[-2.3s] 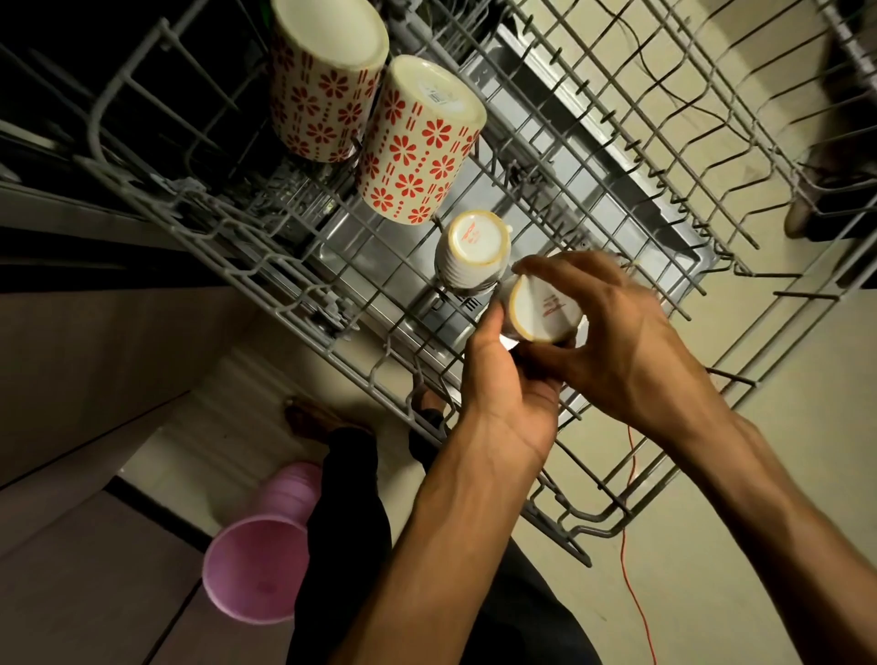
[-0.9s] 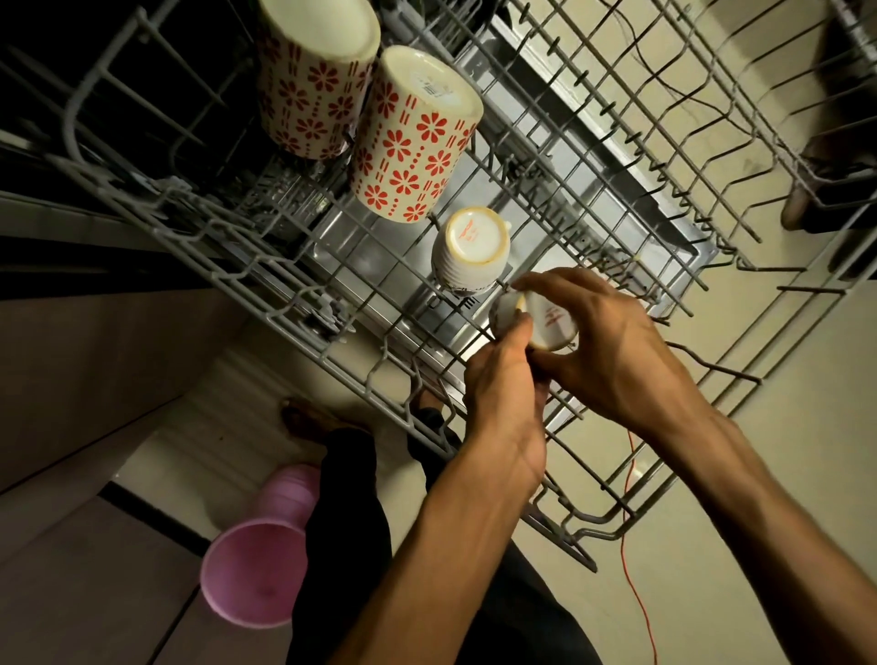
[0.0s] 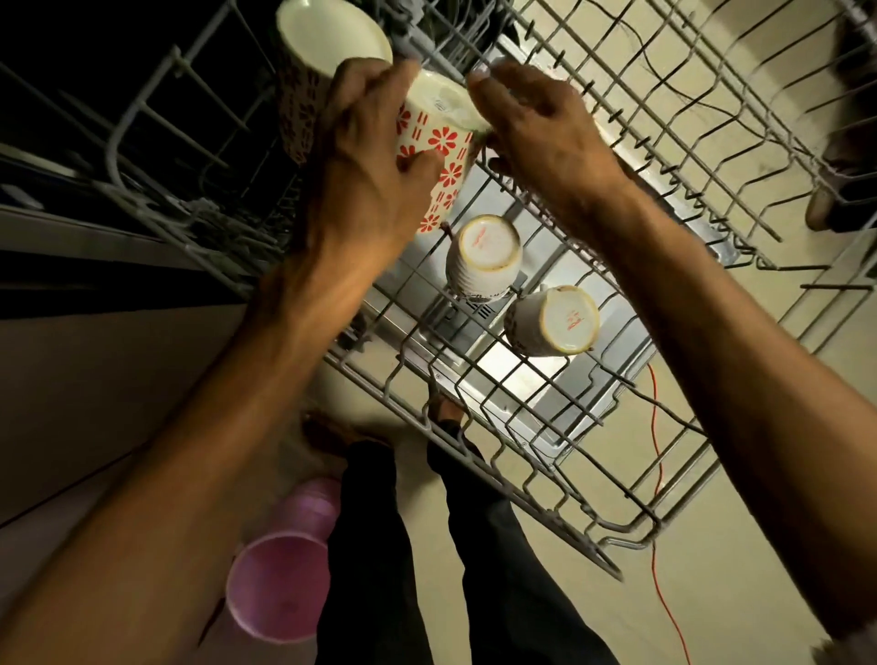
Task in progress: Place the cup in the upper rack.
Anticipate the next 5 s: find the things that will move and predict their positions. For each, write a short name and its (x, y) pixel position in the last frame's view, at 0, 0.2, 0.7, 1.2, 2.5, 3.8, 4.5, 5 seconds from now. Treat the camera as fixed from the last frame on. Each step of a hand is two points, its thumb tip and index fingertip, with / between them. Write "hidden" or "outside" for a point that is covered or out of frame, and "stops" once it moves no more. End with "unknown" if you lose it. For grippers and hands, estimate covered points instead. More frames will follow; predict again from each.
tall mug with red flowers: (432, 148) (427, 152) (410, 173) (407, 173) hidden hidden hidden hidden
left hand: (428, 142)/(404, 56) (444, 134)/(410, 90) (415, 160)/(386, 119) (418, 172)/(374, 113) unknown
right hand: (477, 84)/(487, 80) (459, 101)/(446, 112) (441, 137)/(433, 127) (443, 119)/(439, 114) unknown

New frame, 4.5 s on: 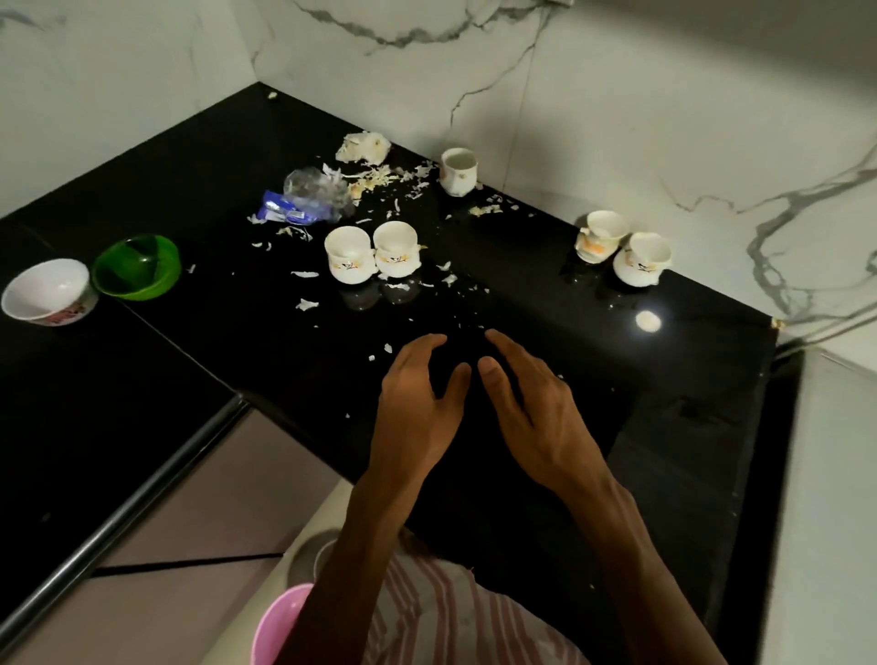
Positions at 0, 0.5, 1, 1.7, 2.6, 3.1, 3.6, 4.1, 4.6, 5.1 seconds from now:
white teacup with bird pattern: (351, 255) (351, 255) (351, 252) (398, 338) (502, 470) (522, 531) (518, 594) outside outside outside
white teacup with bird and branch pattern: (396, 248) (396, 248) (400, 249) (497, 350) (645, 518) (657, 587) outside outside outside outside
left hand: (462, 356)/(441, 327) (383, 277)/(357, 244) (363, 271)/(356, 259) (394, 344)/(388, 345) (501, 462)/(499, 433) (529, 539)/(524, 481) (526, 592)/(532, 559) outside outside outside
right hand: (486, 358)/(486, 323) (393, 257)/(403, 237) (395, 264)/(413, 253) (506, 364)/(499, 354) (685, 525)/(616, 481) (698, 608)/(643, 531) outside outside outside outside

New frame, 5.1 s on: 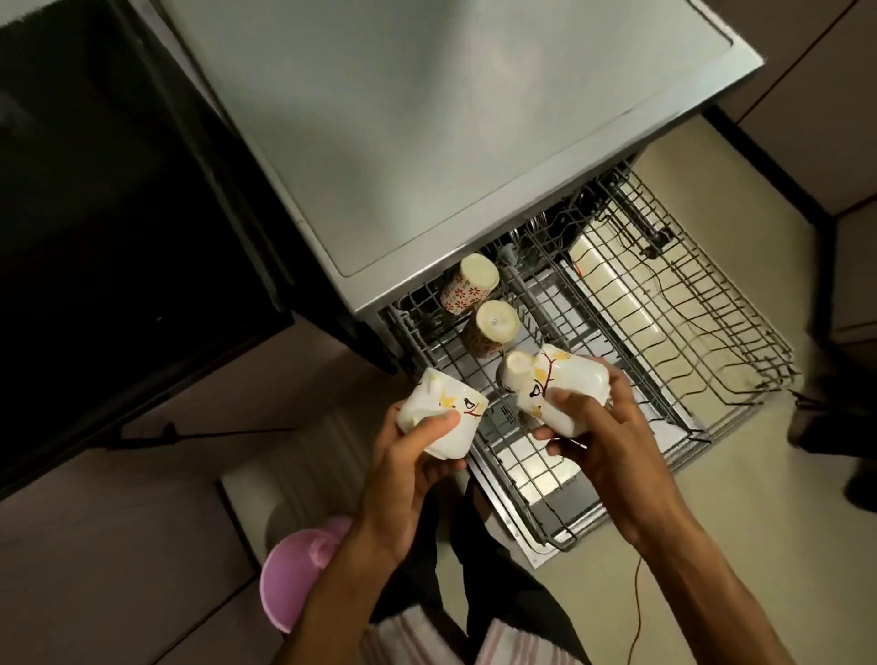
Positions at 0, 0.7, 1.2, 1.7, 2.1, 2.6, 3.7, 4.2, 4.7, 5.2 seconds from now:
white teacup with bird pattern: (443, 414) (489, 379) (488, 371) (488, 368) (501, 359) (549, 356) hidden hidden (528, 321) (530, 317)
white teacup with bird and branch pattern: (563, 389) (534, 280) (513, 278) stops
left hand: (452, 422)/(446, 398) (503, 387)/(496, 365) (500, 377)/(496, 359) (496, 372)/(495, 356) (514, 355)/(508, 345) (544, 346)/(555, 357) unknown
right hand: (546, 402)/(563, 363) (518, 284)/(537, 255) (512, 297)/(517, 256) (502, 301)/(518, 262) (537, 328)/(542, 292) (525, 386)/(546, 334) unknown

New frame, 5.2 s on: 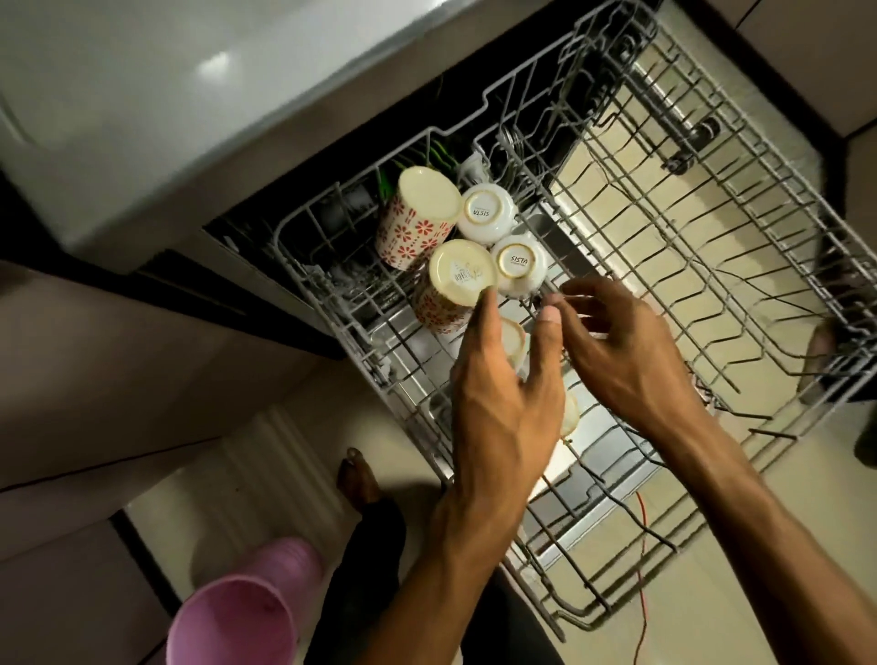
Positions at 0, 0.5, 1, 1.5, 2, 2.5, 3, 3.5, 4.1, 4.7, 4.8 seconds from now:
left hand: (560, 309)/(497, 274) (490, 323)/(391, 244) unknown
right hand: (552, 295)/(562, 283) (534, 322)/(534, 234) unknown

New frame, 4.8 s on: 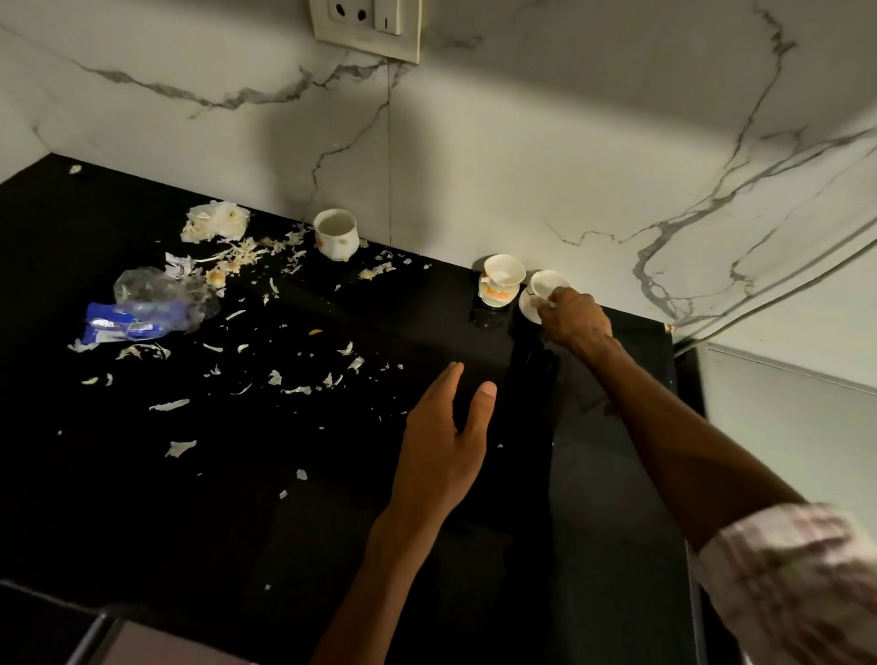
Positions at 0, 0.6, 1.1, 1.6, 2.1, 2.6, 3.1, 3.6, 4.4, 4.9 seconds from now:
white teacup with bird and yellow leaves: (544, 295) (495, 401) (472, 443) (470, 448) (463, 468) (515, 556) outside outside outside outside
cream teacup with orange patches: (500, 280) (500, 280) (500, 280) (502, 291) (537, 413) (674, 622) outside outside outside outside
left hand: (489, 384)/(462, 353) (472, 435)/(448, 387) (484, 478)/(461, 407) (482, 480)/(457, 413) (486, 506)/(457, 443) (556, 608)/(511, 533) outside outside outside outside
right hand: (538, 301)/(555, 306) (489, 427)/(492, 411) (510, 318)/(508, 290) (498, 305)/(509, 294) (514, 433)/(534, 425) (672, 658)/(662, 593) outside outside outside outside

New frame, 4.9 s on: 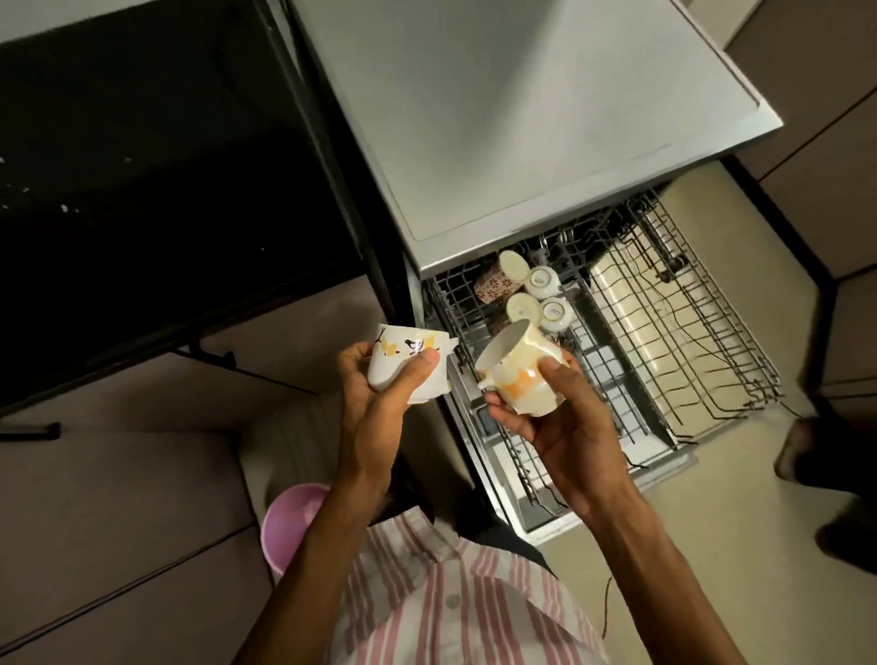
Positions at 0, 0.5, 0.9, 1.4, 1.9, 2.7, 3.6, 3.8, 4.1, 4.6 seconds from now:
white teacup with bird and yellow leaves: (410, 363) (521, 373) (544, 356) (538, 365) (542, 365) (576, 383) (590, 367) (589, 368) (586, 373) (585, 376)
cream teacup with orange patches: (522, 367) (593, 378) (598, 347) (571, 348) stops
left hand: (435, 360)/(396, 347) (538, 377)/(500, 363) (564, 362)/(527, 346) (556, 372)/(524, 355) (561, 373)/(529, 357) (581, 377)/(571, 385) (588, 368)/(591, 378) (585, 367)/(594, 381) (580, 373)/(594, 389) (580, 377)/(573, 370)
right hand: (540, 368)/(526, 343) (601, 381)/(601, 352) (584, 359)/(603, 327) (572, 365)/(567, 326) (568, 364)/(565, 326) (568, 410)/(599, 379) (578, 370)/(602, 363) (575, 368)/(601, 364) (568, 372)/(600, 367) (584, 372)/(612, 366)

